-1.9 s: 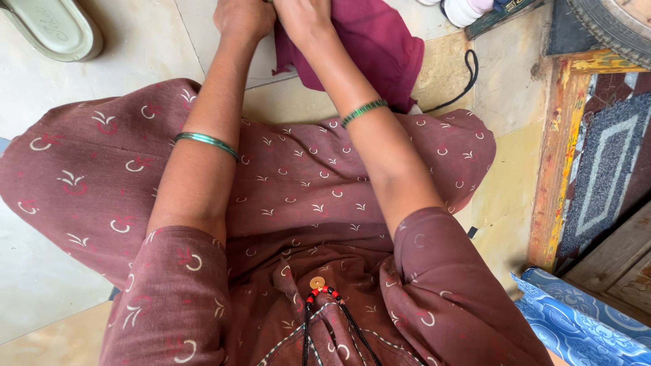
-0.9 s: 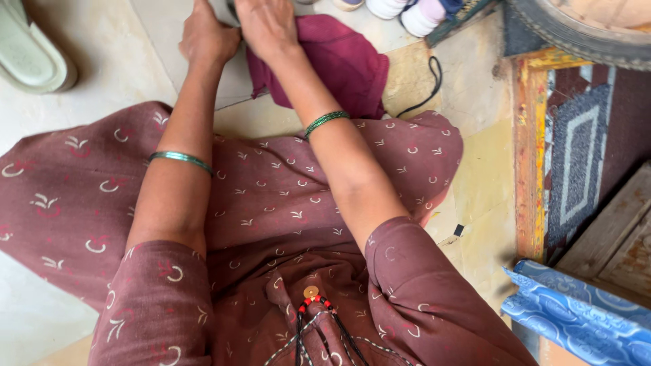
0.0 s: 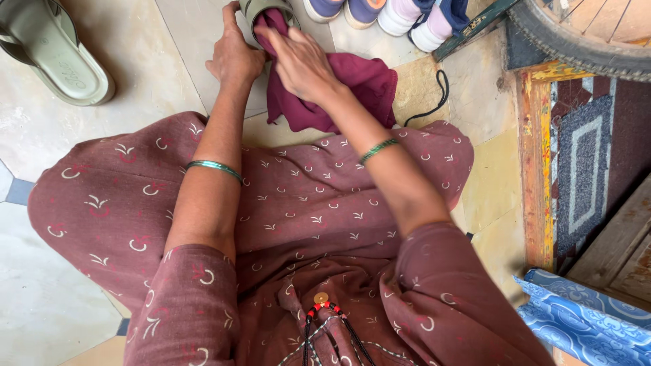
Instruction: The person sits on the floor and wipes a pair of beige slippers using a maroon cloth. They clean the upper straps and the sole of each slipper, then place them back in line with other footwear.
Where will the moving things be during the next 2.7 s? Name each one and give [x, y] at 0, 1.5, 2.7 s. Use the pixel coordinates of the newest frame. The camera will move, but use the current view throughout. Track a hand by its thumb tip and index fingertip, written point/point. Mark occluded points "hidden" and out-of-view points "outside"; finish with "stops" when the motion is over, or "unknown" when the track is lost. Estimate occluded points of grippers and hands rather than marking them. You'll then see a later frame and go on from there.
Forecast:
maroon cloth: [341, 83] [341, 105] [328, 88]
beige-green strapped slipper: [262, 18] [274, 41] [251, 34]
left hand: [262, 55]/[235, 7] [264, 47]/[233, 24] [299, 45]/[296, 46]
right hand: [284, 58]/[265, 31] [310, 91]/[282, 66] [358, 43]/[354, 40]

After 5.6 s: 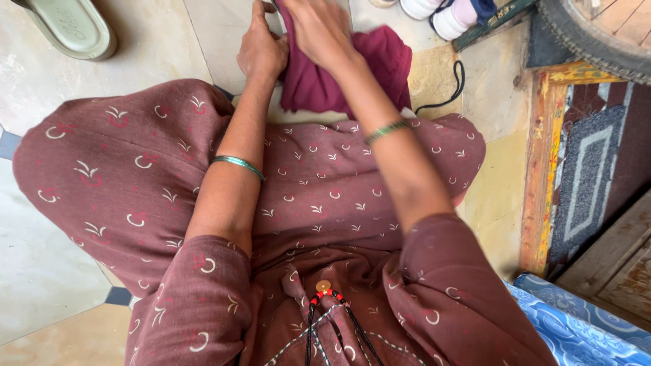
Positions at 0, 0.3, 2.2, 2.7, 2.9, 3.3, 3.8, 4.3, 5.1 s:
maroon cloth: [351, 66] [346, 69] [347, 82] [341, 86] [349, 82] [359, 76] [356, 83] [362, 75] [357, 84]
beige-green strapped slipper: [277, 18] [281, 9] [288, 28] [294, 42] [282, 16] [283, 11] outside outside outside
left hand: [284, 39]/[269, 12] [291, 42]/[271, 17] [283, 37]/[276, 18] [287, 36]/[279, 8] [282, 37]/[276, 5] [283, 34]/[269, 1] [282, 34]/[269, 4] [281, 38]/[266, 2] [278, 37]/outside
right hand: [305, 23]/[290, 7] [309, 17]/outside [308, 23]/[305, 18] [309, 38]/[294, 10] unknown

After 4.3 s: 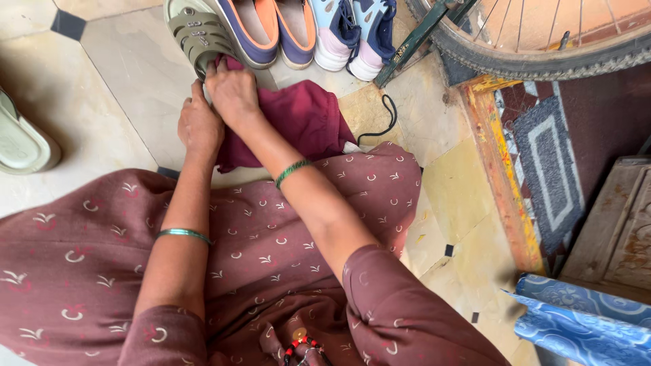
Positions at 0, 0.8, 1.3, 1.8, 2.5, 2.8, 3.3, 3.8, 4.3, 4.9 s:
maroon cloth: [290, 117] [265, 130] [265, 130] [281, 121] [281, 121] [282, 117] [287, 108] [287, 106] [291, 117] [285, 120]
beige-green strapped slipper: [203, 49] [198, 53] [204, 61] [209, 63] [214, 58] [217, 55] [212, 46] [210, 41] [209, 41] [212, 48]
left hand: [216, 104]/[195, 79] [214, 103]/[175, 62] [219, 104]/[179, 65] [222, 104]/[201, 81] [224, 106]/[199, 72] [222, 106]/[201, 74] [215, 103]/[198, 71] [215, 107]/[198, 74] [217, 105]/[192, 70] [216, 104]/[193, 75]
right hand: [221, 80]/[217, 62] [274, 119]/[270, 91] [312, 104]/[310, 82] [227, 89]/[215, 70] [228, 77]/[213, 64] [225, 89]/[211, 64] [221, 77]/[217, 60] [213, 68]/[216, 64] [222, 86]/[212, 66] [228, 93]/[213, 71]

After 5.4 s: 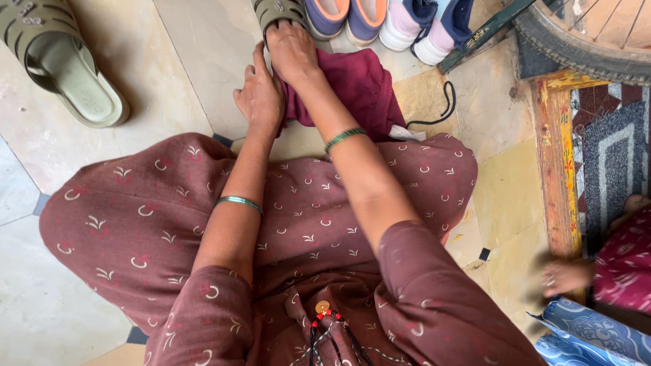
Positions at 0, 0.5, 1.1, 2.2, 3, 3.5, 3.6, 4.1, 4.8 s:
maroon cloth: [344, 89] [344, 87] [344, 87] [330, 95] [334, 93] [331, 94] [336, 93] [324, 83] [325, 74]
beige-green strapped slipper: [279, 18] [279, 17] [278, 17] [263, 40] [263, 45] [271, 49] [269, 56] [279, 68] [277, 67]
left hand: [271, 75]/[257, 41] [270, 78]/[260, 41] [271, 81]/[258, 37] [254, 72]/[246, 35] [261, 86]/[269, 42] [256, 80]/[241, 32] [256, 81]/[243, 33] [266, 76]/[273, 46] [264, 75]/[268, 49]
right hand: [277, 41]/[275, 32] [277, 38]/[280, 36] [278, 38]/[279, 34] [302, 43]/[274, 16] [306, 49]/[287, 21] [315, 47]/[296, 17] [306, 53]/[282, 25] [299, 28]/[271, 16] [287, 16]/[268, 15]

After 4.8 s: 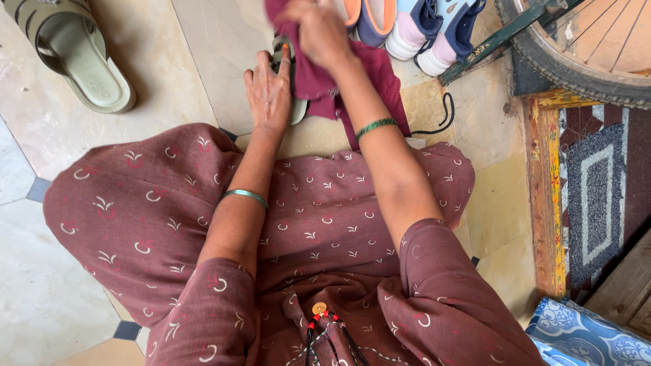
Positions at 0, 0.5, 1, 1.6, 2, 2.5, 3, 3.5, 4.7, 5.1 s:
maroon cloth: [336, 79] [334, 79] [338, 86] [339, 95] [344, 102] [339, 93] [341, 99] [351, 96] [351, 87] [360, 99]
beige-green strapped slipper: [290, 69] [290, 71] [292, 68] [288, 60] [296, 56] [287, 52] [290, 53] [287, 54] [269, 68] [273, 67]
left hand: [276, 77]/[282, 51] [277, 77]/[281, 58] [278, 79]/[280, 63] [274, 78]/[276, 44] [273, 78]/[276, 43] [272, 76]/[275, 40] [303, 96]/[273, 42] [292, 110]/[262, 36] [268, 85]/[271, 51] [271, 82]/[270, 50]
right hand: [303, 21]/[285, 19] [295, 35]/[273, 33] [309, 46]/[285, 36] [326, 56]/[305, 39] [339, 70]/[325, 64] [320, 57]/[325, 37] [320, 77]/[312, 36] [339, 70]/[318, 52] [322, 50]/[297, 27] [340, 77]/[318, 63]

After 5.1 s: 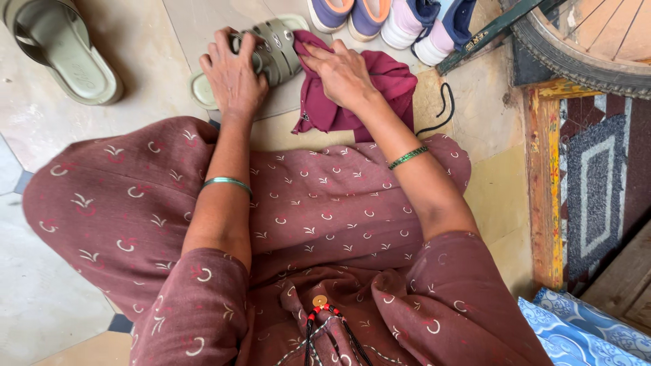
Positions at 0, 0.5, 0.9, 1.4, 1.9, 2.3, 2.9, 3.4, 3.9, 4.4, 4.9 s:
maroon cloth: [351, 91] [348, 85] [345, 73] [351, 79] [353, 86] [350, 90] [347, 91] [345, 82] [343, 82] [341, 90] [332, 86]
beige-green strapped slipper: [259, 59] [259, 62] [258, 56] [261, 60] [260, 58] [259, 58] [260, 58] [259, 58] [259, 57] [249, 44] [260, 51]
left hand: [257, 75]/[256, 41] [255, 76]/[253, 45] [254, 74]/[253, 42] [253, 74]/[254, 44] [253, 73]/[252, 42] [253, 72]/[251, 42] [252, 69]/[252, 41] [251, 70]/[251, 40] [251, 68]/[250, 37] [258, 52]/[217, 18] [248, 71]/[227, 45]
right hand: [329, 69]/[306, 54] [324, 58]/[295, 39] [325, 42]/[298, 22] [336, 47]/[311, 34] [339, 49]/[315, 46] [334, 60]/[310, 57] [324, 70]/[307, 51] [308, 58]/[294, 25] [310, 48]/[295, 17] [336, 64]/[329, 25] [335, 66]/[308, 39]

